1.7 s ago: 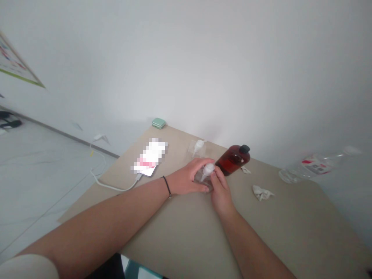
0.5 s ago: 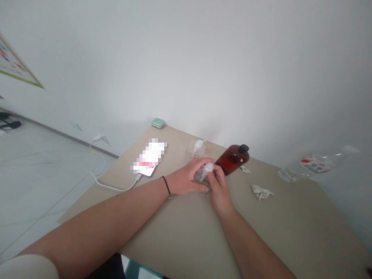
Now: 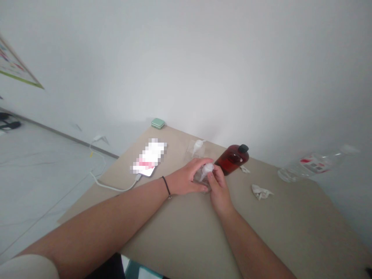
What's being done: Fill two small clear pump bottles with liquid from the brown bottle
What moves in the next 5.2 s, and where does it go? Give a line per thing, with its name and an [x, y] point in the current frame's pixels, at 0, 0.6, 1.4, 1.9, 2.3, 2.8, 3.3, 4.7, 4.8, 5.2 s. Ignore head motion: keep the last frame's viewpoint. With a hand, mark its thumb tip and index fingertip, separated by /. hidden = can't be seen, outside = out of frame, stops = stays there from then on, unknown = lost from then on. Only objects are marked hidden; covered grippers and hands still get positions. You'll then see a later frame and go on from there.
small clear square bottle: [201, 177] [201, 179] [206, 181] [205, 179] [206, 178] [206, 179] [204, 178] [202, 172] stops
white pump head: [208, 168] [208, 171] [226, 176] [251, 173] [240, 176] [242, 173] stops
brown bottle: [231, 159] [231, 159] [231, 159] [231, 159] [231, 159] [231, 159] [228, 162] [222, 211] stops
black bottle cap: [244, 148] [244, 148] [244, 148] [244, 148] [244, 148] [244, 148] [244, 146] [233, 207] [229, 203] [231, 206]
left hand: [209, 190]/[213, 161] [210, 191]/[217, 161] [211, 203]/[213, 157] [210, 198]/[211, 157] [209, 197]/[211, 159] [209, 196]/[211, 159] [209, 197]/[210, 157] [232, 229]/[225, 189] stops
right hand: [207, 171]/[205, 168] [212, 172]/[206, 167] [224, 177]/[227, 171] [250, 175]/[252, 168] [244, 180]/[238, 171] [256, 177]/[250, 163] [238, 144]/[241, 147] [225, 200]/[220, 182] [224, 196]/[221, 178] [225, 197]/[215, 174]

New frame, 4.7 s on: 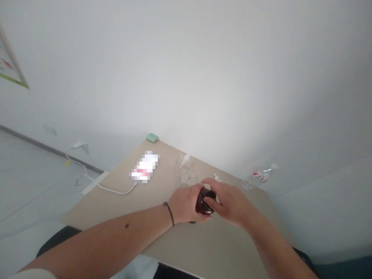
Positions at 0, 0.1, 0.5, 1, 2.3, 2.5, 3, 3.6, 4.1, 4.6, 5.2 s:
small clear square bottle: [188, 178] [188, 178] [188, 178] [188, 178] [188, 178] [188, 178] [188, 178] [189, 182] [189, 184] [190, 187] [189, 189]
brown bottle: [203, 203] [202, 203] [203, 203] [203, 204] [202, 204] [200, 205] [200, 205] [201, 207] [212, 203] [210, 203] [211, 199]
left hand: [209, 218]/[205, 190] [209, 218]/[204, 192] [209, 217]/[204, 192] [208, 219]/[205, 190] [204, 230]/[203, 186] [191, 193]/[194, 172] [186, 191]/[184, 171] [188, 194]/[189, 170] [189, 194]/[190, 172] [189, 200]/[192, 177] [189, 200]/[193, 177]
right hand: [205, 196]/[202, 184] [204, 193]/[203, 182] [206, 194]/[199, 179] [210, 197]/[200, 192] [209, 191]/[207, 187] [207, 192]/[206, 190] [216, 201]/[212, 190] [198, 216]/[202, 195] [209, 205]/[211, 188] [205, 208]/[208, 187] [207, 208]/[209, 185]

